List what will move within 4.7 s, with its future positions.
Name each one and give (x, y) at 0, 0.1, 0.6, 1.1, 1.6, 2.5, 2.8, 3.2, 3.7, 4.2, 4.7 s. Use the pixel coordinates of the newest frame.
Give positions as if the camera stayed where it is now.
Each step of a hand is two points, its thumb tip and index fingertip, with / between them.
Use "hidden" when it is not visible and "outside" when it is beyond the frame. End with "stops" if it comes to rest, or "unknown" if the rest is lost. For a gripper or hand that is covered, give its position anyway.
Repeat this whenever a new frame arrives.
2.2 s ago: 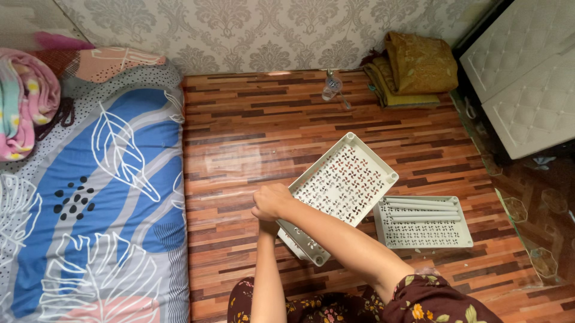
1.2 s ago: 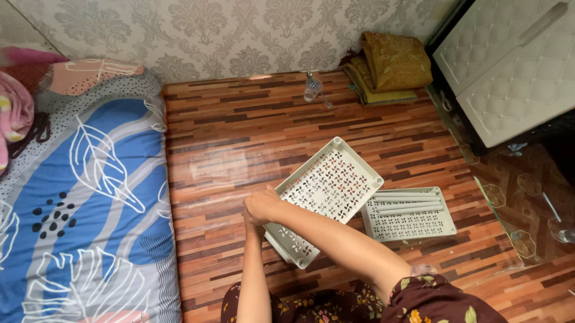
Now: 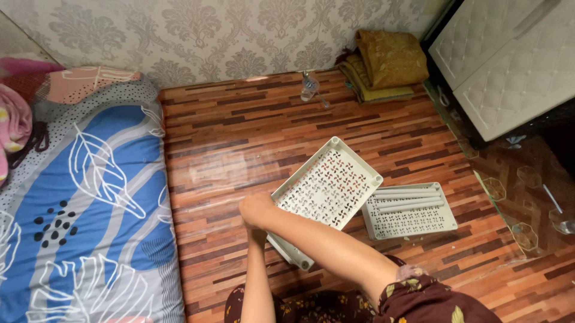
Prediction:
white perforated plastic tiered rack: (319, 197) (318, 197) (320, 194) (319, 202) (322, 198) (317, 198) (316, 198) (318, 198) (315, 197) (316, 196) (307, 197)
left hand: (268, 203)/(263, 196) (268, 203)/(264, 199) (263, 205)/(257, 196) (266, 220)/(257, 214) (309, 267)/(304, 245) (313, 257)/(311, 249) (312, 256)/(312, 250) (315, 256)/(308, 245) (305, 248)/(299, 240) (308, 248)/(303, 240) (289, 248)/(288, 242)
right hand: (246, 219)/(248, 214) (242, 224)/(248, 216) (235, 220)/(247, 216) (281, 221)/(278, 210) (328, 241)/(328, 238) (314, 252)/(308, 248) (313, 252)/(307, 248) (314, 253)/(307, 244) (308, 251)/(302, 235) (313, 243)/(307, 235) (372, 182)/(377, 173)

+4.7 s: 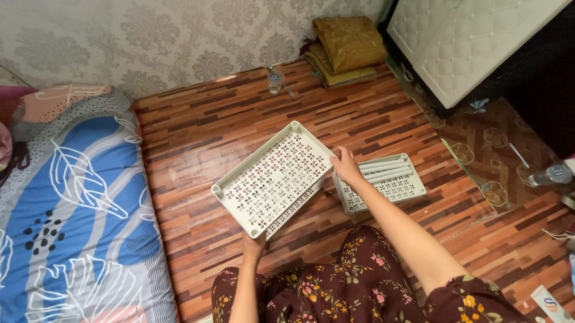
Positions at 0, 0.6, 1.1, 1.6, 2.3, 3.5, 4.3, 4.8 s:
white perforated plastic tiered rack: (275, 178) (274, 183) (258, 188) (254, 188) (261, 178) stops
left hand: (265, 227)/(263, 222) (238, 219)/(217, 221) (316, 223)/(313, 216) (310, 227)/(311, 221) (289, 228)/(289, 219) (290, 224)/(286, 219) (274, 223)/(266, 216) (271, 224)/(264, 216)
right hand: (331, 156)/(337, 147) (327, 185)/(324, 189) (303, 203)/(315, 197) (305, 216)/(300, 211) (289, 217)/(287, 217) (286, 219)/(285, 221) (282, 220)/(279, 211) (293, 216)/(296, 208)

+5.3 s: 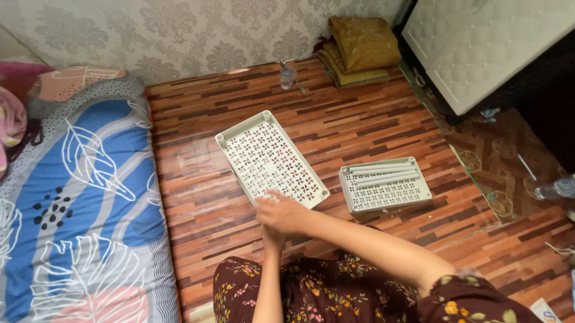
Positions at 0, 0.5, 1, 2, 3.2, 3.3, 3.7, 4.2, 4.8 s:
white perforated plastic tiered rack: (271, 167) (275, 171) (280, 169) (281, 169) (283, 166) (288, 166) (278, 169) (282, 165) (287, 164)
left hand: (285, 217)/(276, 207) (288, 222)/(275, 208) (289, 227)/(275, 211) (290, 225)/(280, 213) (274, 219)/(271, 212) (270, 216)/(258, 210) (305, 227)/(300, 219) (298, 219)/(299, 210) (283, 213)/(279, 205)
right hand: (269, 222)/(262, 217) (265, 233)/(268, 232) (276, 245)/(273, 236) (273, 232)/(272, 229) (324, 189)/(323, 185) (325, 192)/(326, 188) (302, 207)/(306, 199) (296, 204)/(291, 203) (286, 210)/(283, 209)

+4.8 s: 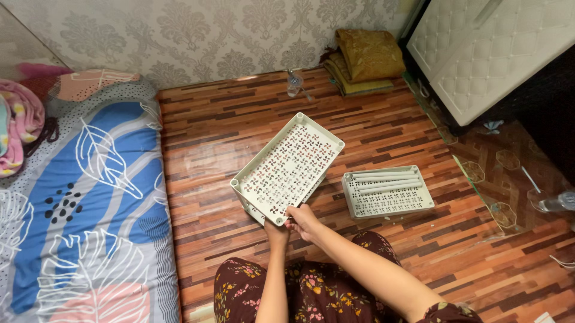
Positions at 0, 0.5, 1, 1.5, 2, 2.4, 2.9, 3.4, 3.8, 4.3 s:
left hand: (284, 215)/(280, 208) (284, 213)/(279, 207) (286, 221)/(275, 212) (290, 218)/(279, 207) (288, 220)/(280, 211) (270, 218)/(275, 217) (281, 216)/(280, 211) (289, 215)/(280, 208) (285, 216)/(278, 209) (293, 220)/(280, 208)
right hand: (287, 213)/(283, 211) (287, 213)/(283, 213) (283, 242)/(264, 232) (278, 240)/(277, 231) (284, 236)/(274, 227) (286, 245)/(277, 234) (283, 243)/(279, 230) (282, 233)/(279, 221) (283, 236)/(278, 227) (301, 210)/(289, 199)

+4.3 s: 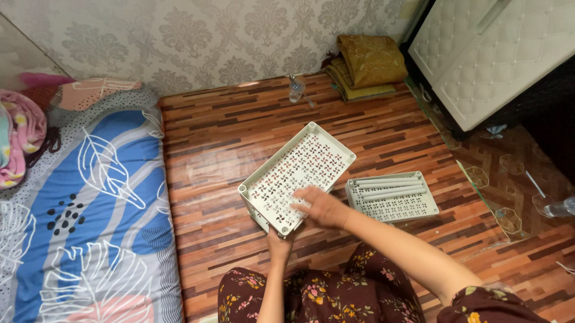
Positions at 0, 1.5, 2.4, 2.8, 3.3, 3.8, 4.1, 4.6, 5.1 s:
white perforated plastic tiered rack: (297, 177) (289, 176) (279, 181) (276, 175) (275, 176) (274, 175) (273, 177) (273, 178) (268, 178)
left hand: (296, 226)/(283, 214) (289, 218)/(283, 217) (322, 230)/(323, 220) (311, 222)/(301, 209) (303, 223)/(296, 217) (305, 227)/(294, 213) (295, 218)/(292, 215) (299, 228)/(292, 219) (290, 230)/(290, 227)
right hand: (304, 216)/(292, 206) (335, 205)/(332, 205) (316, 229)/(304, 226) (292, 232)/(278, 222) (289, 231)/(287, 225) (287, 232)/(285, 222) (287, 233)/(287, 223) (284, 240)/(272, 231) (275, 238)/(272, 230)

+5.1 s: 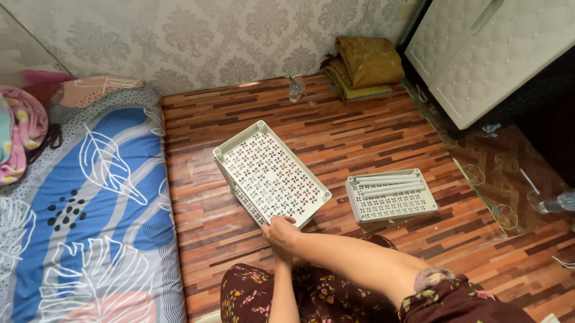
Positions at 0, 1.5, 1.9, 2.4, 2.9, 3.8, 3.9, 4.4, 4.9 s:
left hand: (291, 226)/(291, 223) (291, 227)/(278, 217) (286, 225)/(273, 216) (284, 227)/(274, 217) (286, 241)/(263, 222) (333, 179)/(320, 185) (330, 176)/(313, 187) (329, 167)/(318, 180) (328, 168)/(317, 181)
right hand: (276, 233)/(273, 226) (273, 242)/(264, 230) (269, 239)/(265, 231) (277, 244)/(256, 243) (323, 206)/(322, 195) (305, 202)/(307, 201) (305, 203)/(308, 200) (310, 193)/(310, 194) (309, 194)/(310, 197)

